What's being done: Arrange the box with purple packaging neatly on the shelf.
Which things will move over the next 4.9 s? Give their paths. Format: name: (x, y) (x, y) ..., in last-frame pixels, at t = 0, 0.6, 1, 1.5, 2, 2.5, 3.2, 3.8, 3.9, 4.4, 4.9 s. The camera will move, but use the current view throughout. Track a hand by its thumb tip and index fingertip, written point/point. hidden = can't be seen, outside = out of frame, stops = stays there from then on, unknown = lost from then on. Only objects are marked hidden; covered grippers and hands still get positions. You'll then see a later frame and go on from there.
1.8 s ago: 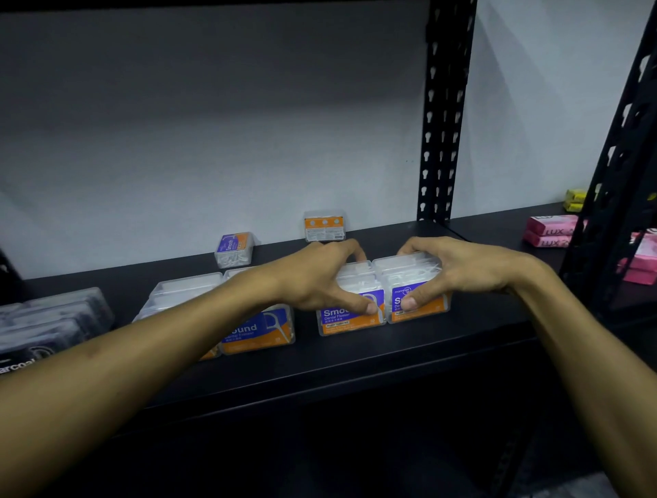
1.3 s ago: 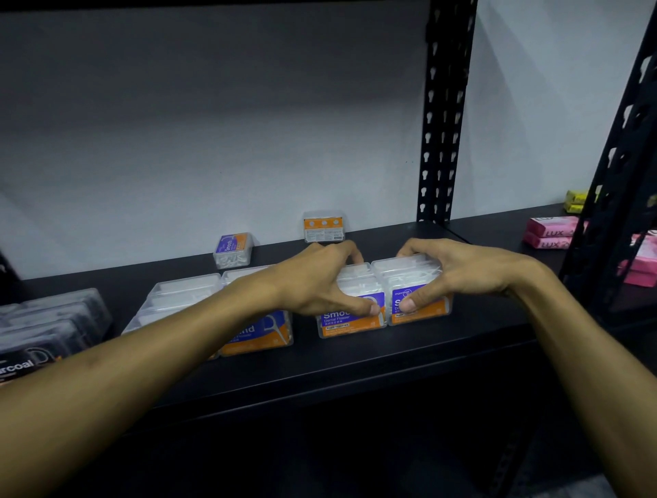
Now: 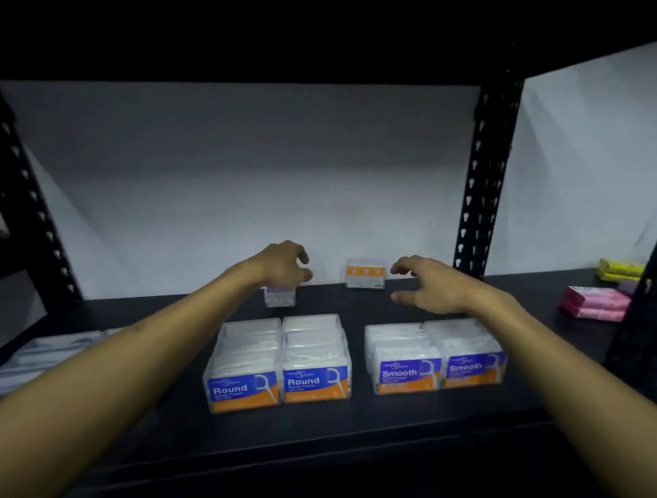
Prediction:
purple Smooth floss pick box: (279, 297) (288, 292) (293, 297) (303, 295) (315, 299) (313, 301) (325, 305) (386, 315) (389, 316) (395, 318) hidden
purple Smooth floss pick box: (365, 274) (363, 272) (358, 289) (363, 293) (370, 302) (377, 294) (403, 302) (442, 312) stops
left hand: (312, 274)/(305, 262) (288, 292)/(272, 289) (282, 296)/(285, 290) (298, 298)/(295, 285) (304, 311)/(319, 284) (324, 280)/(316, 291) (338, 290)/(330, 295) (402, 296)/(391, 307) (403, 301)/(394, 312) (424, 300)/(401, 304) (442, 339)/(411, 303)
right hand: (391, 295)/(391, 269) (382, 273)/(366, 255) (373, 303)/(363, 280) (363, 289)/(366, 273) (356, 306)/(365, 283) (357, 291)/(370, 272) (410, 300)/(402, 288) (458, 300)/(442, 304) (454, 292)/(438, 305) (472, 290)/(437, 297) (460, 346)/(441, 307)

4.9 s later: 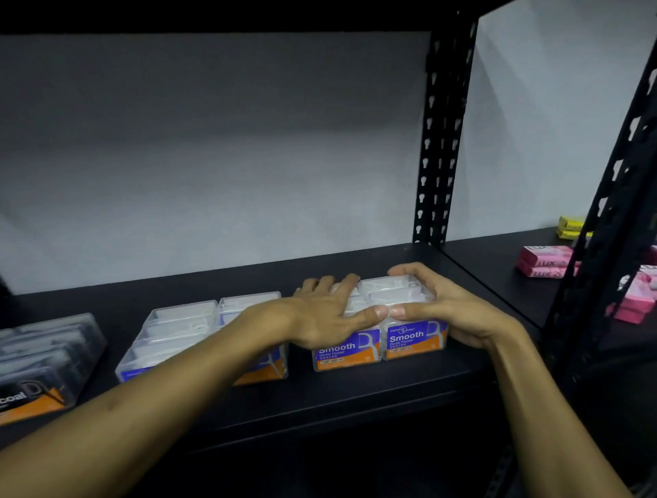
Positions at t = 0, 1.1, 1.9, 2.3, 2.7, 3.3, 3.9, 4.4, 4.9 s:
purple Smooth floss pick box: hidden (357, 292) (360, 297) (365, 299) (362, 300) (371, 306) (378, 308) (374, 302) (372, 300)
purple Smooth floss pick box: (389, 284) (412, 284) (417, 289) (418, 292) (419, 292) (429, 299) (434, 300) (428, 298) (428, 298)
bunch of purple Smooth floss pick boxes: (380, 329) (402, 323) (405, 327) (407, 329) (408, 329) (416, 337) stops
left hand: (383, 311)/(359, 275) (356, 295)/(332, 284) (354, 305)/(336, 290) (360, 302)/(338, 293) (357, 310)/(338, 291) (360, 320)/(363, 307) (362, 301)/(318, 282) (410, 367)/(364, 295) (412, 368)/(364, 296)
right hand: (400, 317)/(389, 278) (441, 273)/(429, 265) (427, 300)/(437, 267) (436, 288)/(447, 269) (436, 294)/(434, 283) (444, 302)/(447, 305) (490, 300)/(468, 262) (454, 359)/(443, 285) (456, 360)/(444, 286)

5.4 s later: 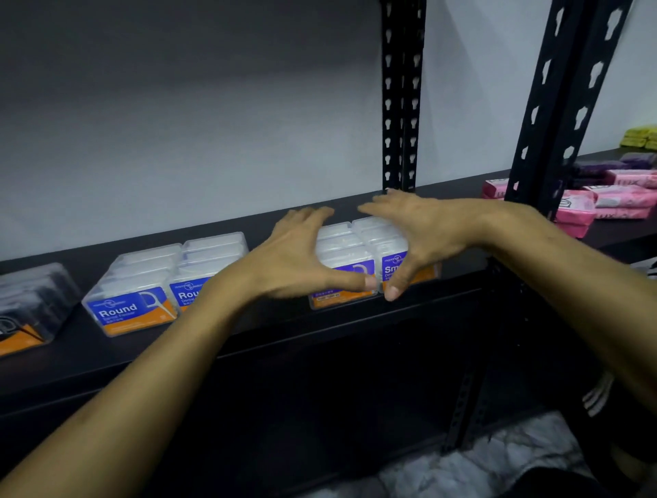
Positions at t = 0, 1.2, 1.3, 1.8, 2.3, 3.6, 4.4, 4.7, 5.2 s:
left hand: (372, 283)/(336, 208) (379, 296)/(350, 226) (382, 295)/(350, 228) (249, 199)/(234, 175) (112, 258)/(93, 251) (109, 263)/(127, 254) (102, 266)/(112, 263) (97, 252)/(93, 249) (157, 309)/(157, 229)
right hand: (389, 296)/(359, 204) (389, 298)/(357, 211) (390, 298)/(356, 206) (313, 204)/(328, 142) (205, 225)/(250, 223) (214, 248)/(229, 234) (212, 246)/(233, 226) (186, 226)/(233, 225) (176, 302)/(185, 211)

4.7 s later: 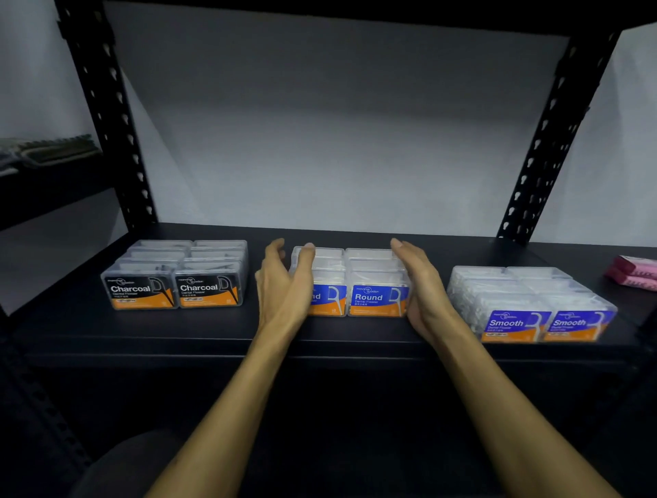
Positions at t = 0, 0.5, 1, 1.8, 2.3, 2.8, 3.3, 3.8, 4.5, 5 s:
bunch of blue Round floss pick boxes: (346, 283) (347, 283) (346, 282) (354, 299) (355, 302) (355, 302) (359, 299) stops
left hand: (306, 243)/(287, 237) (351, 304)/(336, 233) (348, 308)/(339, 252) (354, 328)/(344, 261) (356, 330)/(342, 265) (356, 332)/(341, 273) (364, 301)/(339, 237) (194, 208)/(189, 193) (129, 232)/(141, 241) (131, 254)/(147, 252)
right hand: (387, 240)/(394, 243) (363, 301)/(362, 223) (359, 311)/(353, 252) (361, 332)/(356, 263) (363, 335)/(358, 268) (363, 337)/(359, 271) (358, 330)/(356, 246) (218, 224)/(255, 191) (201, 235)/(233, 240) (202, 243)/(224, 249)

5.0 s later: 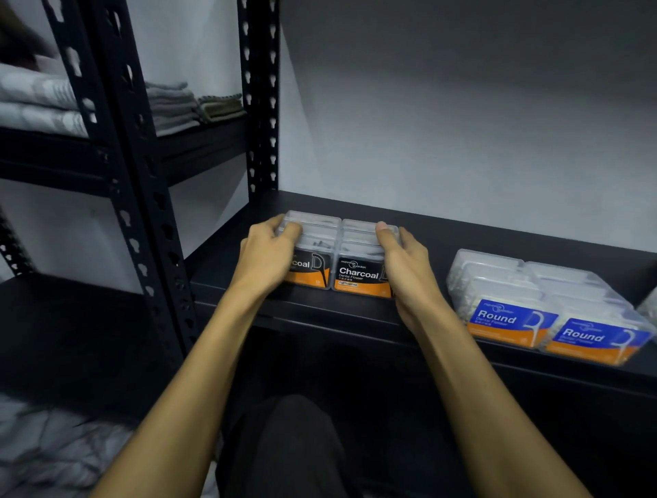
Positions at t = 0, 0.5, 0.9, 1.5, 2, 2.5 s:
bunch of black Charcoal floss pick boxes: (335, 255) (335, 268) (337, 270) stops
left hand: (296, 221)/(302, 220) (297, 228)/(302, 223) (282, 207)/(284, 201) (330, 301)/(331, 220) stops
right hand: (375, 219)/(375, 228) (388, 225)/(379, 243) (388, 224)/(414, 214) (353, 305)/(358, 224) stops

